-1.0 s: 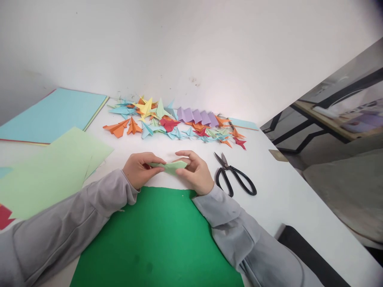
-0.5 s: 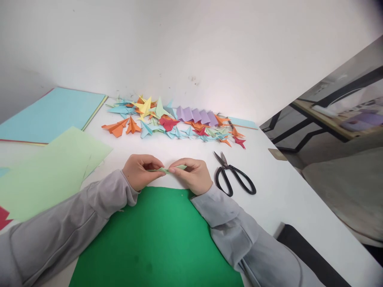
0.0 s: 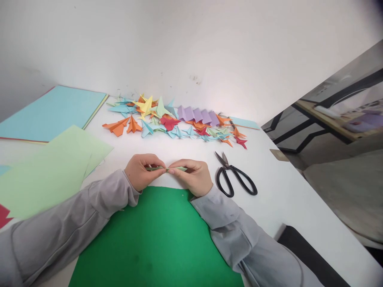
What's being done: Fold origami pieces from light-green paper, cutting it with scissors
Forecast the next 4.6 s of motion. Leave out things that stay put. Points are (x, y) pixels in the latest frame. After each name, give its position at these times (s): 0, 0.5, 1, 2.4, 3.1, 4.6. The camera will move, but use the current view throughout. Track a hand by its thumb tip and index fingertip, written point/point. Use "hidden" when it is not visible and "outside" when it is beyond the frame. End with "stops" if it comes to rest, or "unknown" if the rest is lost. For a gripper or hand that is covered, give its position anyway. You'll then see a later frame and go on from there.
left hand: (166, 169)/(166, 171) (166, 169)/(166, 173) (167, 172)/(169, 177) (169, 164)/(165, 160) (164, 166)/(164, 167) (165, 171)/(164, 172)
right hand: (169, 170)/(168, 168) (172, 167)/(169, 169) (166, 178)/(166, 179) (173, 167)/(175, 155) (170, 168)/(173, 169) (172, 172)/(168, 171)

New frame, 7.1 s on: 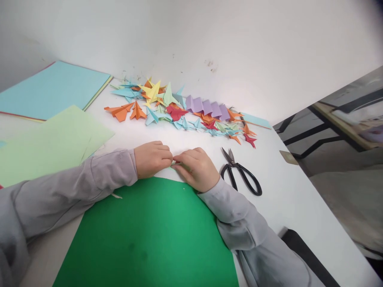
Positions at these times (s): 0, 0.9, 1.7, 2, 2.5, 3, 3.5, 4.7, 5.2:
light-green folded origami paper: (175, 163) (170, 163) stops
left hand: (168, 163)/(167, 167) (164, 158)/(163, 163) (162, 158)/(160, 163) (167, 162)/(160, 163) (165, 160)/(155, 162) (166, 165)/(157, 166) (164, 166)/(156, 165) (143, 153)/(138, 153) (156, 158)/(151, 160)
right hand: (173, 165)/(172, 162) (172, 166)/(174, 170) (172, 167)/(175, 173) (171, 168)/(172, 171) (170, 170)/(173, 176) stops

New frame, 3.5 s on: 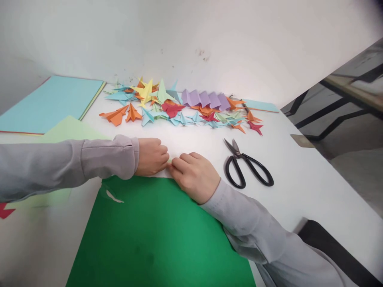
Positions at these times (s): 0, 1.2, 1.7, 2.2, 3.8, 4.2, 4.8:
left hand: (164, 166)/(156, 166) (141, 156)/(137, 156) (155, 159)/(151, 161) unknown

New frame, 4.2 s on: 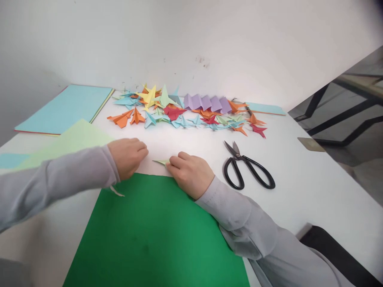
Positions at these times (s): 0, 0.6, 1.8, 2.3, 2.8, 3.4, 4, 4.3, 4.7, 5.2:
light-green folded origami paper: (166, 163) (166, 161) (166, 162) (166, 162) (167, 163) (166, 164) (172, 165) (174, 163) stops
right hand: (170, 167)/(172, 173) (168, 170)/(171, 172) (168, 171)/(170, 172) (168, 171)/(171, 172) (169, 171)/(171, 172) (174, 170)/(169, 169) (181, 170)/(173, 165) (180, 168)/(177, 163) (181, 168)/(184, 173) (184, 168)/(184, 172)

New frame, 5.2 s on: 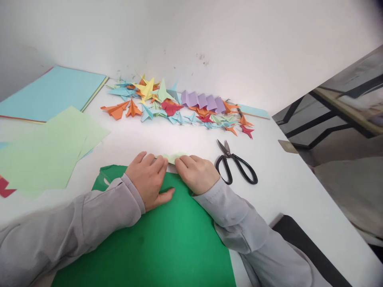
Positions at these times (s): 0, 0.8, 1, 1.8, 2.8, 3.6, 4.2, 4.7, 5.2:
light-green folded origami paper: (172, 159) (173, 159) (175, 158) (171, 158) (165, 160) stops
left hand: (174, 188)/(169, 162) (171, 187)/(169, 163) (172, 187)/(169, 164) (169, 185)/(168, 165) (168, 187)/(163, 162) (166, 185)/(160, 162) (166, 186)/(158, 163) (164, 185)/(154, 161) (165, 186)/(159, 163)
right hand: (179, 164)/(179, 167) (164, 182)/(168, 157) (165, 181)/(171, 156) (162, 180)/(168, 160) (161, 178)/(164, 162) (160, 179)/(164, 161) stops

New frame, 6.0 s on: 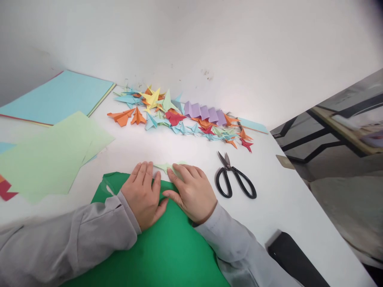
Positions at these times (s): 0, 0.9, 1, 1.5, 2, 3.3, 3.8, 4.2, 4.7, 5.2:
light-green folded origami paper: (168, 167) (168, 168) (168, 168) (169, 167) (169, 169) (188, 174) (186, 172) (181, 174) (181, 179) (182, 169)
left hand: (167, 195)/(161, 172) (167, 196)/(162, 171) (167, 197)/(165, 172) (168, 194)/(168, 174) (163, 172)/(161, 162) (182, 190)/(165, 192) (182, 189)/(170, 192) (182, 190)/(174, 191) (178, 191)/(169, 191) (169, 176)/(168, 148)
right hand: (163, 193)/(167, 170) (162, 193)/(166, 170) (162, 193)/(167, 170) (162, 190)/(167, 170) (165, 187)/(166, 170) (176, 178)/(177, 180) (179, 172)/(178, 178) (184, 170)/(181, 179) (190, 170)/(185, 172) (188, 166)/(200, 165)

